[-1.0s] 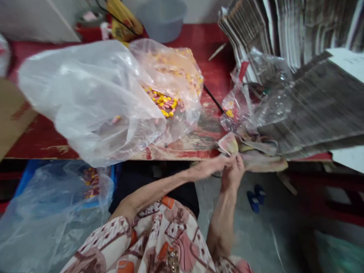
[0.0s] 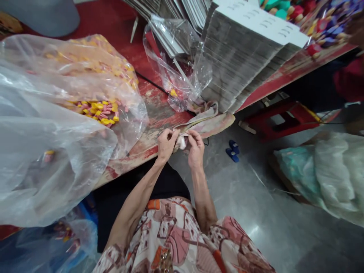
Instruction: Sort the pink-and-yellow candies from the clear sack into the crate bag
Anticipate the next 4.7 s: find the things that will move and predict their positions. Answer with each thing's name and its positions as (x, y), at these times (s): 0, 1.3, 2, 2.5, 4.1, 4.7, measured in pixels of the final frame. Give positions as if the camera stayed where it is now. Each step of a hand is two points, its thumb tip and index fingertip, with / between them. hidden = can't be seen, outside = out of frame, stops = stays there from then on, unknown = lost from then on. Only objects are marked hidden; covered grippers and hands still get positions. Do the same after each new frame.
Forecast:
pink-and-yellow candy: (48, 155) (48, 155) (48, 155) (45, 164) hidden hidden
pink-and-yellow candy: hidden hidden (124, 129) (129, 134) (126, 137) (110, 157)
left hand: (178, 128)/(174, 137) (124, 156)/(128, 161) (39, 171)/(39, 168) (46, 170)/(43, 168) (43, 178)/(42, 171) (101, 158)/(103, 155)
right hand: (188, 135)/(188, 132) (153, 136)/(159, 145) (122, 128)/(124, 126) (129, 137)/(126, 134) (126, 138)/(126, 137) (112, 157)/(112, 153)

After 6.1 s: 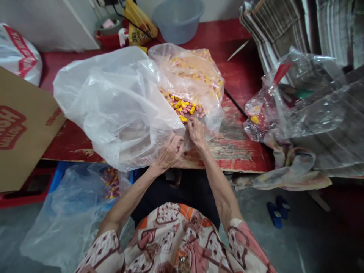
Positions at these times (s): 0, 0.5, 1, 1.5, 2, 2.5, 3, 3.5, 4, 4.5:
pink-and-yellow candy: hidden (194, 129) (191, 135) (191, 140) (170, 151) (171, 153) (147, 164) (119, 178) hidden hidden
pink-and-yellow candy: hidden hidden hidden hidden hidden hidden hidden hidden (193, 131) (186, 146)
left hand: (180, 145)/(184, 143) (138, 164)/(140, 163) (125, 141)/(129, 136) (137, 134)/(137, 131) (167, 151)/(165, 149) (171, 151)/(169, 152) (177, 150)/(176, 147) (120, 176)/(121, 174) (139, 136)/(143, 130) (145, 132)/(148, 127)

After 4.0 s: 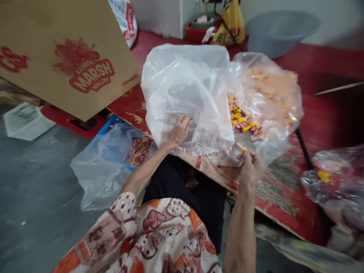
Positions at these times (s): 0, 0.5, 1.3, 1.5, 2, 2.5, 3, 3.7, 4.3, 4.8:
pink-and-yellow candy: (242, 148) (227, 158) (225, 156) (221, 153) (222, 158) (212, 162) hidden hidden hidden hidden
left hand: (184, 125)/(190, 122) (189, 124)/(194, 121) (195, 138)/(200, 124) (205, 152)/(213, 139) (215, 148)/(210, 138) (212, 161)/(209, 160) (215, 160)/(214, 161) (211, 157)/(218, 159) (134, 136)/(132, 132) (166, 73)/(166, 77)
right hand: (243, 148)/(242, 154) (230, 157)/(227, 164) (228, 157)/(225, 161) (226, 155)/(222, 159) (227, 158)/(223, 164) (241, 168)/(232, 164) (239, 168)/(232, 163) (230, 122)/(229, 121) (224, 147)/(223, 149) (227, 144)/(223, 147)

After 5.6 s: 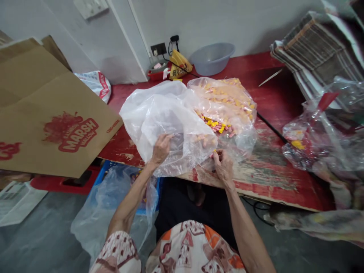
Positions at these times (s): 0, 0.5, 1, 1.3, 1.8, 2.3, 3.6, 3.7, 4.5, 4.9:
pink-and-yellow candy: (214, 153) (212, 160) (199, 160) (200, 167) (203, 167) (208, 168) (165, 177) (152, 181) hidden hidden
pink-and-yellow candy: hidden hidden hidden hidden (221, 140) hidden (212, 164) (209, 167) (211, 164) (204, 166)
left hand: (167, 140)/(172, 137) (173, 149)/(174, 145) (197, 157)/(194, 156) (202, 165)/(199, 164) (205, 164)/(201, 163) (211, 161)/(207, 158) (162, 175)/(164, 176) (147, 180)/(149, 181) (180, 140)/(179, 140) (186, 159)/(188, 157)
right hand: (214, 150)/(213, 154) (214, 155)/(213, 160) (205, 155)/(202, 160) (222, 161)/(215, 164) (226, 161)/(219, 161) (219, 145)/(215, 140) (212, 167)/(213, 165) (211, 168)/(211, 166) (213, 165)/(213, 163) (205, 165)/(204, 165)

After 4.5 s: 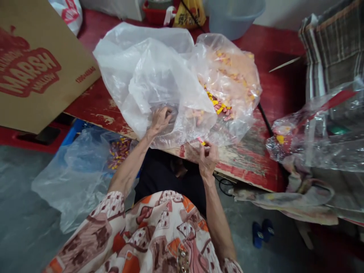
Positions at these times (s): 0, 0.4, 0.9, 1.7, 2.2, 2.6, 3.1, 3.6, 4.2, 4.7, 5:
pink-and-yellow candy: (201, 143) (195, 143) hidden hidden hidden hidden hidden hidden (178, 151) hidden hidden
pink-and-yellow candy: hidden hidden hidden hidden hidden hidden (210, 136) (205, 136) (191, 140) (194, 145) (193, 144)
left hand: (172, 113)/(171, 112) (177, 134)/(179, 132) (195, 149)/(197, 151) (196, 147)/(197, 149) (195, 148)/(201, 150) (197, 149)/(202, 146) (194, 145)/(200, 144) (169, 120)/(170, 117) (185, 137)/(185, 135) (195, 146)/(190, 145) (194, 145)/(190, 144)
right hand: (202, 144)/(202, 143) (195, 143)/(193, 143) (212, 152)/(208, 150) (253, 126)/(246, 128) (218, 123)/(212, 118) (224, 112)/(223, 115) (216, 134)/(212, 138) (208, 137)/(205, 140) (198, 138)/(193, 144) (221, 146)/(213, 146) (216, 144)/(209, 144)

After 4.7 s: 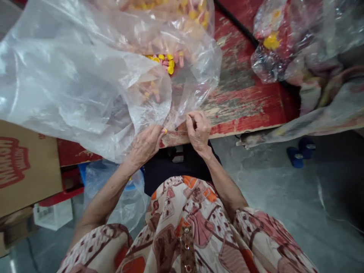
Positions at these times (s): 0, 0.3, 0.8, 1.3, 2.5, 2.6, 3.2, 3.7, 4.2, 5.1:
pink-and-yellow candy: (164, 130) (164, 130) (165, 125) (167, 121) hidden hidden (123, 172) hidden hidden hidden
left hand: (164, 133)/(162, 132) (164, 132)/(163, 131) (164, 130)/(165, 128) (162, 119)/(162, 117) (181, 124)/(179, 121) (176, 126)/(176, 124) (109, 178)/(122, 170) (109, 182)/(121, 178) (114, 111)/(117, 104) (124, 109)/(125, 101)
right hand: (189, 114)/(185, 117) (185, 115)/(181, 118) (184, 118)/(180, 120) (184, 118)/(180, 120) (184, 121)/(187, 124) (183, 121)/(187, 125) (186, 122)/(189, 126) (184, 124)/(187, 128) (182, 122)/(186, 123) (172, 85)/(179, 86)

